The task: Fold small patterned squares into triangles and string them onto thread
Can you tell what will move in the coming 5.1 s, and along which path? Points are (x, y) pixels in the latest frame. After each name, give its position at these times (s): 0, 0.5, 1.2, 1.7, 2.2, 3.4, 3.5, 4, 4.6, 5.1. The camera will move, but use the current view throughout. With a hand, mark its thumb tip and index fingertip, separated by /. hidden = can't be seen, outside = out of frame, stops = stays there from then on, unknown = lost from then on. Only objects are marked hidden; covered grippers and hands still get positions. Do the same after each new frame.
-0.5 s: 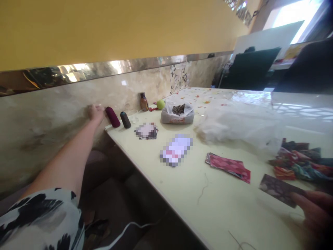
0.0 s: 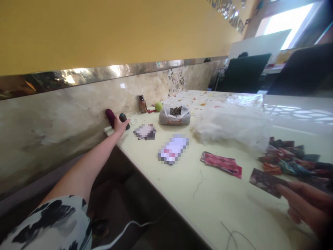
dark patterned fabric square: hidden (265, 183) (281, 177) (272, 178) (269, 178) (270, 185) (270, 185) (268, 183) (265, 179) (266, 180)

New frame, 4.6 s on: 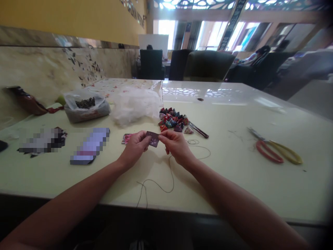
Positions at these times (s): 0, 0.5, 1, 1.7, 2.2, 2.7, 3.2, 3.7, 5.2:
right hand: (158, 135)/(158, 140) (158, 135)/(159, 140) (153, 139)/(153, 141) (157, 135)/(160, 142) (157, 135)/(161, 143) (151, 140)/(154, 146) (156, 137)/(159, 143) (154, 139)/(158, 145) (157, 139)/(160, 141)

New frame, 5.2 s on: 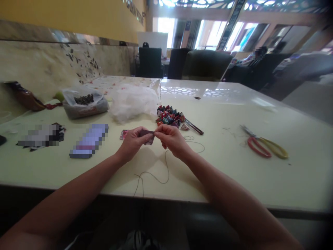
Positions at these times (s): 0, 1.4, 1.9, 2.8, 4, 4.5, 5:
dark patterned fabric square: (148, 135) (142, 133) (142, 134) (145, 136) hidden (138, 130) (137, 128)
dark thread with needle: (166, 181) (167, 174) (167, 174) (166, 173) (154, 180) (154, 166) (165, 162)
left hand: (154, 135)/(150, 137) (151, 129)/(147, 132) (151, 130)/(148, 132) (154, 135)/(151, 137) unknown
right hand: (154, 133)/(157, 136) (156, 131)/(156, 134) (155, 132)/(156, 135) (154, 135)/(152, 134) (99, 144)/(88, 147) (163, 95)/(161, 96) (171, 121)/(170, 123)

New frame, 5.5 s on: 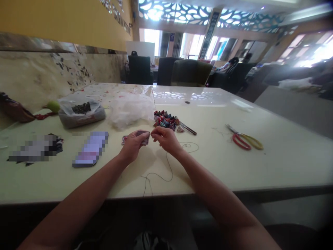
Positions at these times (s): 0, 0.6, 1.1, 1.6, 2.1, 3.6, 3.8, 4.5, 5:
dark patterned fabric square: (143, 136) (147, 140) (140, 134) (138, 133) (133, 128) (130, 128) (134, 130) (136, 132) (139, 133)
dark thread with needle: (169, 163) (171, 168) (169, 161) hidden hidden (195, 146) (194, 144) (178, 144) (167, 137)
left hand: (151, 133)/(149, 134) (154, 138)/(150, 139) (149, 135)/(146, 135) (146, 132)/(142, 132) (142, 127)/(139, 127) (138, 127)/(133, 127) (142, 129)/(137, 129) (145, 130)/(140, 131) (148, 133)/(144, 133)
right hand: (152, 135)/(152, 137) (152, 134)/(152, 139) (198, 114)/(198, 123) unknown

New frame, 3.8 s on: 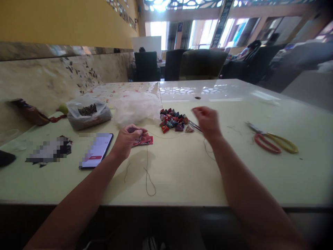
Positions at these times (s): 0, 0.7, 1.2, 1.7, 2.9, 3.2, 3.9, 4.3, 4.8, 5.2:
dark patterned fabric square: (136, 133) (139, 135) (142, 136) (141, 136) (128, 129) (126, 129) (128, 132) (132, 134) (146, 141) (145, 139)
dark thread with needle: (205, 146) (186, 147) (174, 139) (213, 150) (176, 142) (176, 142) (177, 145) (176, 144) (204, 146) (205, 146)
left hand: (145, 131)/(140, 131) (148, 133)/(143, 133) (151, 135)/(148, 135) (150, 135)/(147, 135) (132, 126)/(131, 128) (130, 125)/(129, 127) (133, 128)/(133, 128) (138, 129)/(137, 130) (153, 137)/(151, 138) (151, 136)/(149, 136)
right hand: (195, 111)/(193, 111) (189, 115)/(193, 118) (166, 126)/(163, 126) (165, 128)/(174, 132) (175, 127)/(183, 129) (175, 128)/(182, 130) (172, 134)/(178, 135) (171, 132)/(173, 132) (153, 141)/(152, 144) (152, 141)/(153, 145)

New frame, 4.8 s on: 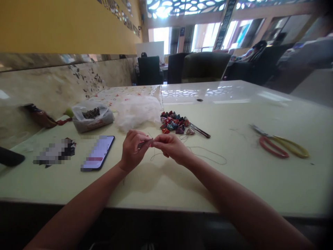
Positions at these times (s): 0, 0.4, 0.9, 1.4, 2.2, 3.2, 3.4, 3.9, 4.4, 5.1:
right hand: (151, 144)/(151, 147) (150, 144)/(152, 148) (151, 145)/(152, 148) (151, 145)/(153, 148) (157, 135)/(158, 139) (160, 132)/(162, 135) (157, 138)/(160, 143) (157, 139)/(156, 142) stops

